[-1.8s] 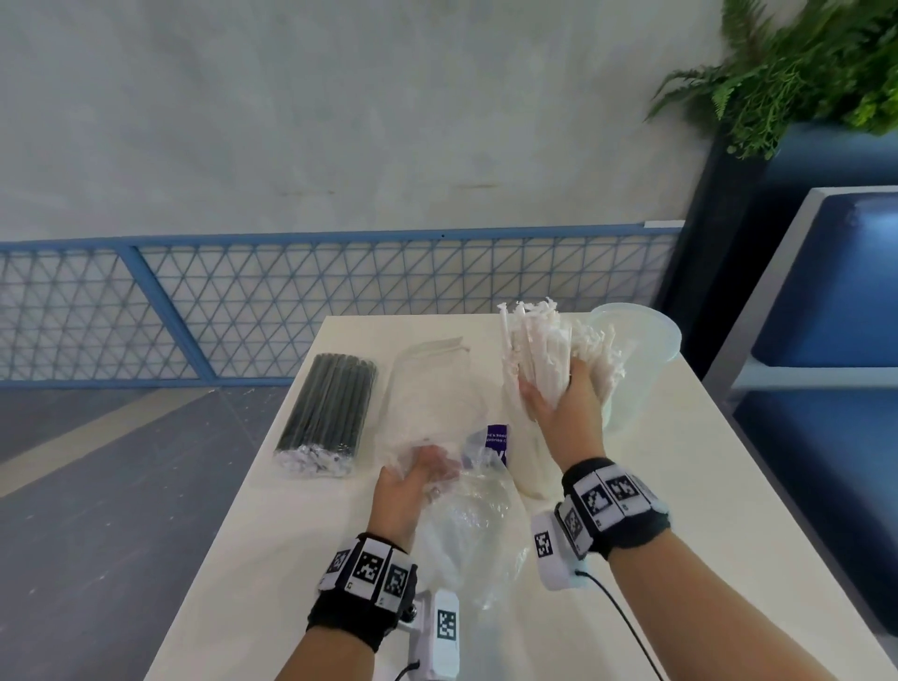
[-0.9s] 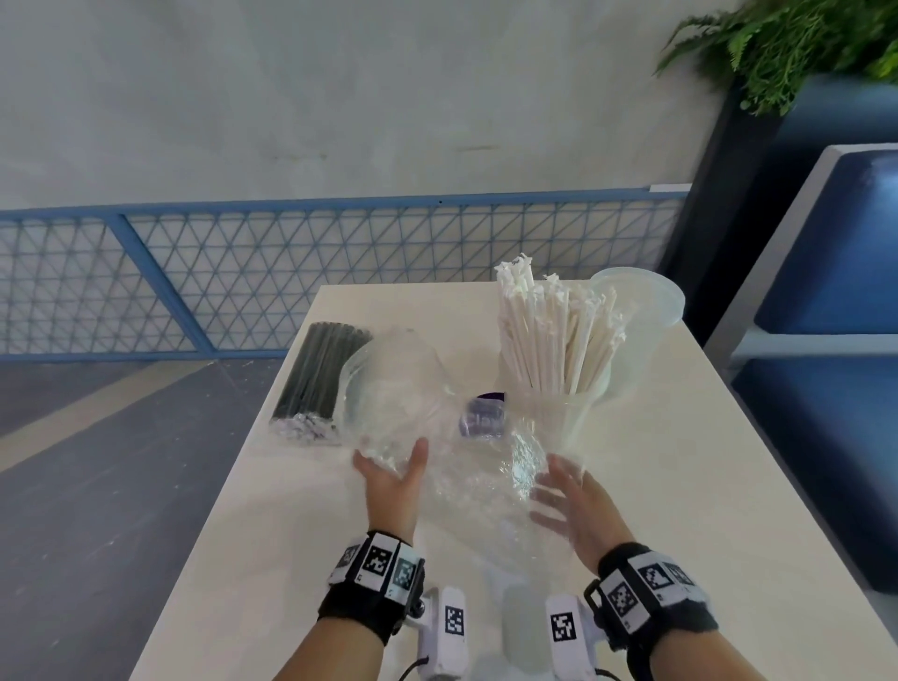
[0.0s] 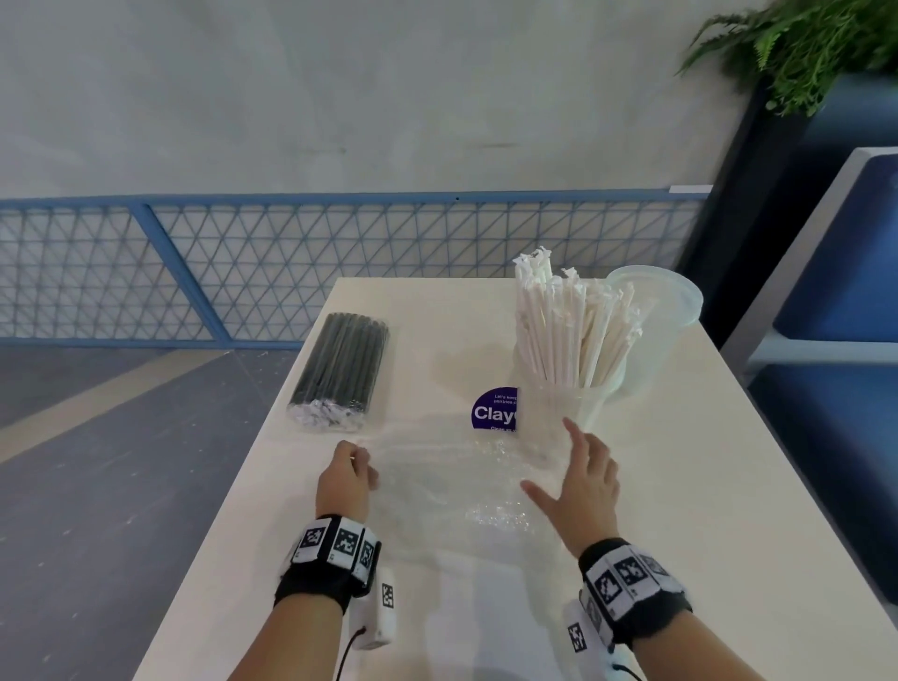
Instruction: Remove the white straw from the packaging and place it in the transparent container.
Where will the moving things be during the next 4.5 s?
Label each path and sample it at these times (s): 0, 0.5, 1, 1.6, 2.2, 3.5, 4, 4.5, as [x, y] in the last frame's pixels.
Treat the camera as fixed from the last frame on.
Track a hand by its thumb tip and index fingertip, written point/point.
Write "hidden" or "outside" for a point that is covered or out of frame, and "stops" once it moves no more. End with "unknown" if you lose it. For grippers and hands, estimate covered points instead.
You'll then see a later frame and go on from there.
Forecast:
bunch of white wrapped straws: [570, 336] [570, 336] [570, 336] [570, 336] [563, 329] [555, 339] [549, 332] [553, 340]
empty clear plastic bag: [452, 494] [436, 517] [434, 526] [480, 490] stops
left hand: [360, 450]/[368, 462] [391, 484]/[374, 439] [413, 579]/[398, 481] [504, 439]/[465, 355] [584, 376]/[559, 326] [573, 353]/[553, 301] [571, 332]/[535, 254] unknown
right hand: [520, 485]/[565, 425] [480, 565]/[489, 495] [500, 586]/[487, 482] [566, 407]/[606, 397] [548, 361]/[582, 304] [544, 350]/[567, 302] [567, 280]/[589, 261] unknown

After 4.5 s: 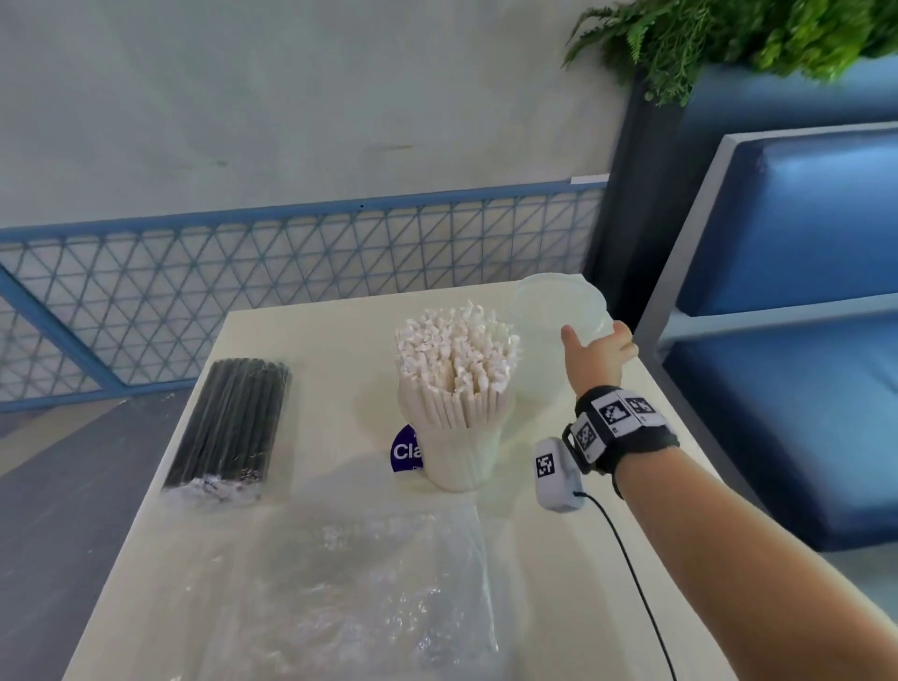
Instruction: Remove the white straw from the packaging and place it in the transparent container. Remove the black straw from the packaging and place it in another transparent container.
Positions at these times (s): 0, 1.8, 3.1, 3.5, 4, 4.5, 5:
plastic pack of black straws: [229, 428] [229, 428] [252, 382] [336, 413] [334, 536] [342, 508] [332, 512]

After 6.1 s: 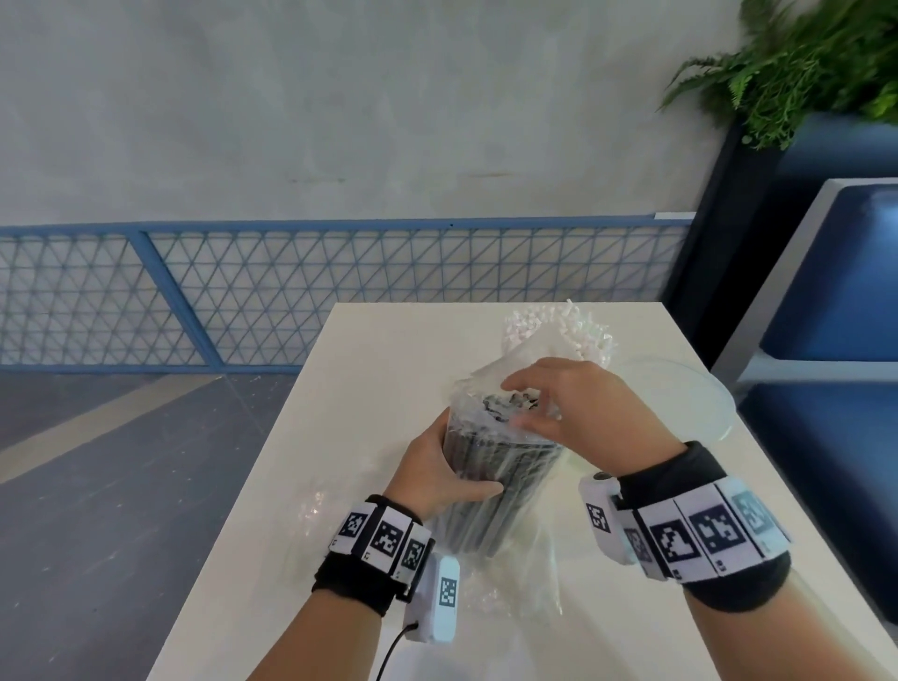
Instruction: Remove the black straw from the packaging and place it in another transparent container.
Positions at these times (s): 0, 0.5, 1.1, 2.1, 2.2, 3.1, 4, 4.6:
plastic pack of black straws: [494, 470] [496, 471] [518, 474] [526, 477] [527, 477] [524, 485] [521, 478] [529, 488]
bunch of black wrapped straws: hidden hidden hidden [566, 379] [570, 382] [571, 364] [606, 304] [588, 332]
left hand: [500, 488]/[484, 426] [509, 489]/[485, 416] [514, 487]/[499, 432] [551, 453]/[526, 383] [551, 458]/[531, 387] [536, 458]/[526, 398] [533, 449]/[517, 393] [554, 435]/[532, 380]
right hand: [510, 417]/[498, 386] [506, 425]/[483, 396] [542, 377]/[530, 377] [529, 391]/[577, 351] [530, 389]/[569, 355] [525, 379]/[544, 362] [545, 335]/[554, 322] [530, 374]/[546, 359]

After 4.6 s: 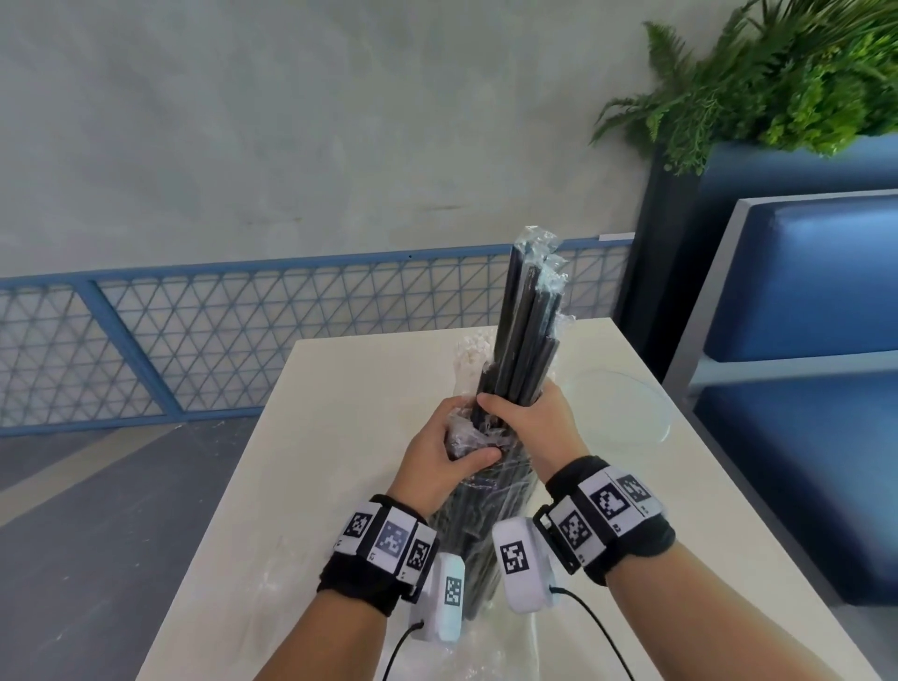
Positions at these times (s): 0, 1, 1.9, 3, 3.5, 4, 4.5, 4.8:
plastic pack of black straws: [484, 506] [482, 493] [535, 491] [540, 499] [544, 506] [537, 503] [539, 498] [531, 507]
bunch of black wrapped straws: [522, 351] [755, 210] [644, 390] stops
bunch of black wrapped straws: hidden hidden hidden hidden hidden hidden [585, 447] [613, 401]
left hand: [503, 451]/[481, 400] [469, 418]/[460, 403] [520, 425]/[515, 407] [561, 488]/[533, 433] [572, 500]/[550, 440] [552, 508]/[524, 425] [569, 505]/[524, 425] [548, 497]/[532, 435]
right hand: [478, 395]/[493, 379] [665, 217]/[676, 212] [601, 331]/[635, 310] [600, 430]/[601, 458] [580, 483]/[589, 427] [541, 465]/[579, 422] [561, 422]/[581, 429] [599, 346]/[608, 335]

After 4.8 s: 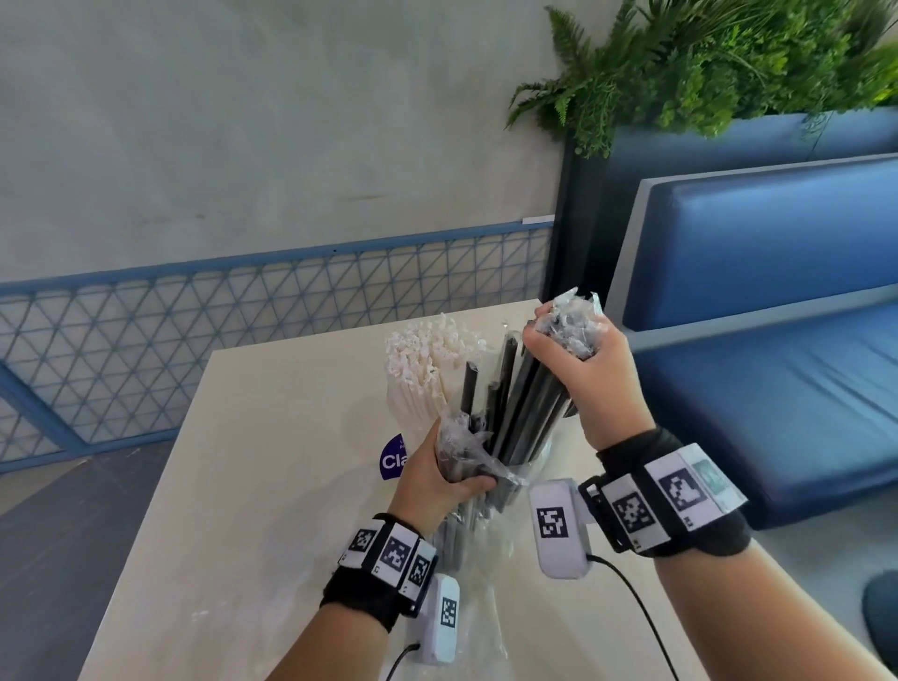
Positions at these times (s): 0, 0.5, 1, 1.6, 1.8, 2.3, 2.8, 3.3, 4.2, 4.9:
plastic pack of black straws: [474, 498] [473, 499] [469, 497] [471, 492] [472, 496] [465, 498] [460, 472] [466, 469] [466, 469] [459, 487]
bunch of black wrapped straws: [540, 386] [544, 367] [564, 337] [582, 329] [584, 317] [535, 344] [616, 262] [583, 326] [558, 362] [556, 374]
left hand: [490, 486]/[469, 426] [497, 486]/[468, 426] [483, 475]/[455, 427] [470, 469]/[446, 424] [487, 478]/[449, 420] [485, 459]/[451, 395] [460, 446]/[436, 393] [465, 442]/[436, 393] [464, 448]/[440, 404] [478, 487]/[448, 411]
right hand: [522, 333]/[531, 322] [504, 358]/[514, 340] [536, 307]/[550, 287] [571, 275]/[581, 269] [569, 267]/[580, 259] [497, 334]/[496, 306] [577, 243]/[585, 233] [546, 320]/[573, 300] [527, 352]/[523, 336] [451, 473]/[456, 419]

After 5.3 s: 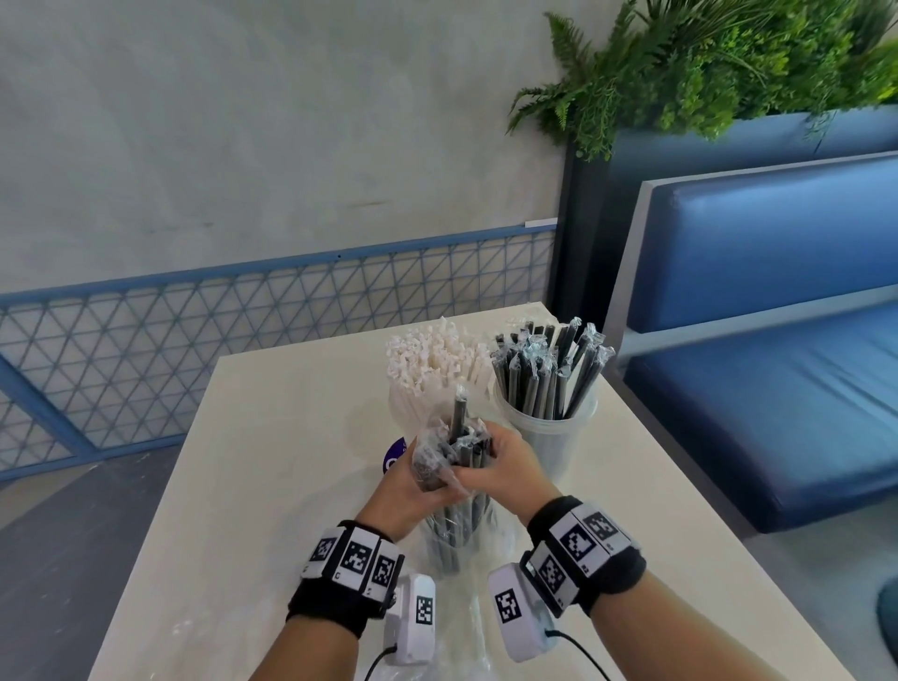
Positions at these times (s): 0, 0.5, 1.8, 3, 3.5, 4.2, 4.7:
plastic pack of black straws: [457, 498] [458, 501] [459, 496] [460, 470] [468, 468] [472, 467] [466, 480]
bunch of black wrapped straws: [467, 449] [481, 424] [524, 369] [692, 261] [556, 338] [542, 369] [542, 369]
left hand: [466, 497]/[458, 448] [459, 472]/[457, 462] [472, 457]/[471, 455] [450, 437]/[446, 442] [465, 442]/[461, 442] [469, 446]/[462, 439] [488, 490]/[484, 442]
right hand: [435, 477]/[442, 438] [461, 420]/[469, 384] [500, 338]/[506, 326] [680, 213]/[699, 211] [529, 326]/[543, 313] [556, 357]/[571, 339] [455, 477]/[455, 429]

